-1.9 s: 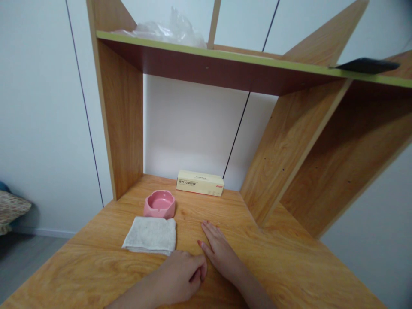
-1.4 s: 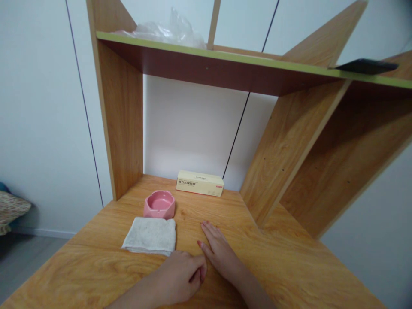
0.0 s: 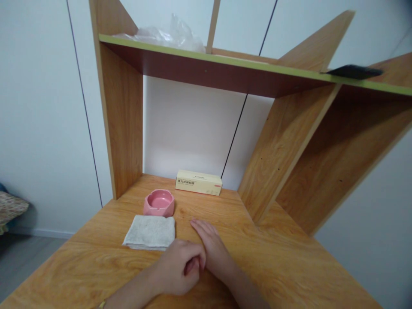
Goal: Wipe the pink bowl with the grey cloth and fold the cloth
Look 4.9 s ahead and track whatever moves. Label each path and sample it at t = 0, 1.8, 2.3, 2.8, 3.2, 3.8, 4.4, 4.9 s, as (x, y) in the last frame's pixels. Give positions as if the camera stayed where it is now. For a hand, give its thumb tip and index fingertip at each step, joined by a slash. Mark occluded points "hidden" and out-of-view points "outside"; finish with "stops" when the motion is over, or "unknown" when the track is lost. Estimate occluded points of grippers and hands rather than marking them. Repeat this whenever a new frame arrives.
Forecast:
pink faceted bowl: (159, 203) (167, 196) (187, 213) (194, 217) (196, 221) (198, 226) (200, 225) (203, 226)
grey cloth: (151, 233) (196, 226) (203, 228) (204, 232) (206, 232) (207, 230) (208, 226) (212, 232)
left hand: (193, 268)/(201, 273) (159, 199)/(159, 194) (178, 206)/(179, 197) (189, 218)/(194, 202) (191, 222)/(199, 202) (197, 226)/(204, 205) (198, 225)/(204, 203) (205, 229)/(211, 208)
right hand: (194, 246)/(189, 224) (209, 207)/(207, 211) (214, 208)/(210, 208) (200, 220)/(216, 203) (207, 215)/(224, 196) (210, 214)/(222, 196) (211, 216)/(220, 197) (210, 215)/(217, 195)

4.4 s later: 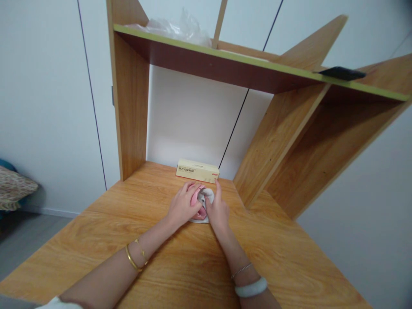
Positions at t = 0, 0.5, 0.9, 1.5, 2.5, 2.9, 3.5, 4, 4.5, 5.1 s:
pink faceted bowl: (198, 203) (200, 204) (199, 203) (196, 196) (200, 199) (199, 199) (201, 190) (197, 195) (199, 191) (198, 200)
left hand: (196, 203)/(202, 186) (202, 206)/(208, 190) (199, 206)/(205, 190) (199, 200)/(194, 178) (199, 207)/(196, 187) (200, 204)/(194, 183) (202, 207)/(191, 179) (196, 204)/(191, 186) (201, 202)/(192, 180) (200, 210)/(193, 187)

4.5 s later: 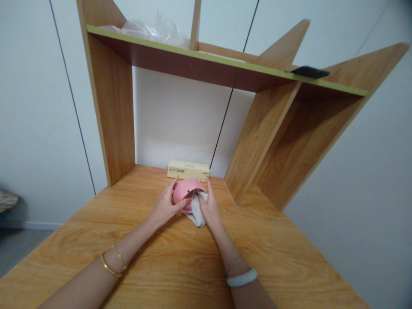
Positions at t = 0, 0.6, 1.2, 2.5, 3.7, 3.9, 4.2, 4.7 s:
pink faceted bowl: (187, 191) (188, 200) (191, 187) (186, 200) (179, 193) (178, 192) (177, 192) (174, 188)
grey cloth: (199, 208) (200, 208) (198, 210) (199, 206) (208, 204) (211, 209) (208, 207) (204, 211)
left hand: (190, 201)/(180, 180) (189, 210)/(183, 188) (191, 206)/(181, 184) (182, 205)/(180, 194) (174, 192)/(173, 193) (174, 192)/(172, 193) (172, 192)/(172, 195) (169, 188)/(169, 192)

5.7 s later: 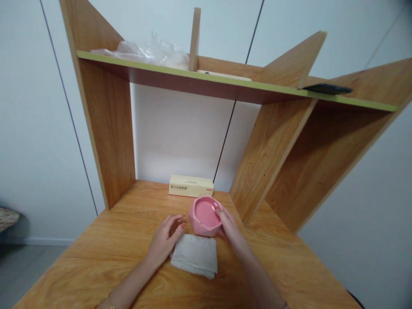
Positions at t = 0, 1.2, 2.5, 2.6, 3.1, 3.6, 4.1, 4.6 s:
pink faceted bowl: (206, 215) (218, 221) stops
grey cloth: (195, 255) (209, 259) (230, 255) stops
left hand: (183, 225)/(185, 219) (190, 241)/(192, 242) (189, 240)/(188, 248) (190, 240)/(189, 247) (189, 239)/(188, 247) (190, 238)/(188, 246) (183, 230)/(185, 241) (185, 238)/(186, 245)
right hand: (214, 209)/(210, 207) (219, 253)/(228, 262) (218, 231)/(214, 226) (213, 241)/(209, 228) (213, 262)/(197, 249) (196, 257)/(192, 248) (185, 281)/(176, 252) (185, 287)/(178, 253)

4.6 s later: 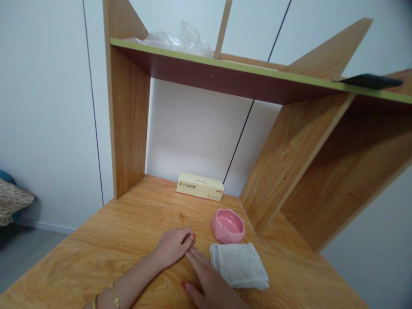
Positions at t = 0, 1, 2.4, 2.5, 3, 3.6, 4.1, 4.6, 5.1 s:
right hand: (190, 292)/(184, 253) (193, 281)/(183, 253) (193, 288)/(184, 255) (193, 290)/(184, 255) stops

